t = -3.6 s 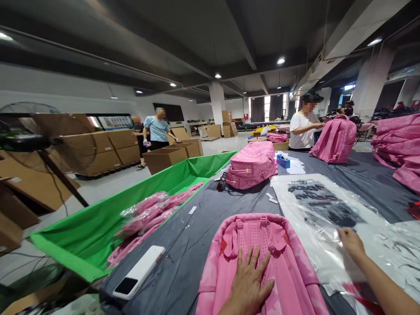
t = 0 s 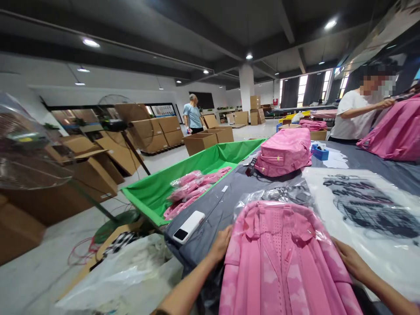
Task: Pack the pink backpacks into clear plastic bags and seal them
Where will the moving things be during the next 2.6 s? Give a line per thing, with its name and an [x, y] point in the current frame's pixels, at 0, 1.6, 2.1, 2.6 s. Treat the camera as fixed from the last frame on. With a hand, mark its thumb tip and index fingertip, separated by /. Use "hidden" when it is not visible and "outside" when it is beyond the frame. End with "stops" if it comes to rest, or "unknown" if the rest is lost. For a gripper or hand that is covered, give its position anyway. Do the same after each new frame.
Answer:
pink backpack: [282, 267] [285, 258] [279, 260] [292, 241]
clear plastic bag: [279, 206] [289, 284] [281, 294] [295, 278]
left hand: [237, 232]/[241, 233] outside outside outside
right hand: [327, 246]/[321, 248] outside outside outside

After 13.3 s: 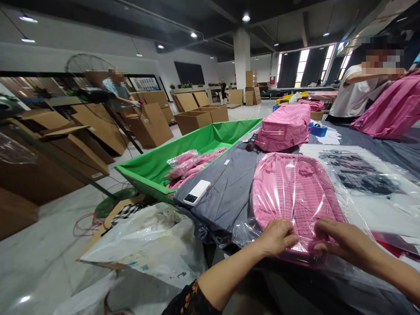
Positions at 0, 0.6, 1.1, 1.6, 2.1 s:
left hand: [296, 239]/[291, 242] [261, 229]/[259, 230] [266, 227]/[262, 232] [265, 227]/[261, 228] [266, 227]/[264, 230]
right hand: [314, 238]/[324, 236] [316, 253]/[317, 243] unknown

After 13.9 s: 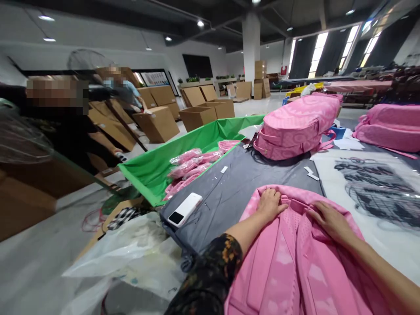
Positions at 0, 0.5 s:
pink backpack: [299, 258] [295, 238]
left hand: [286, 206]/[279, 202] [312, 232]/[307, 207]
right hand: [308, 212]/[309, 213] [309, 201]/[304, 195]

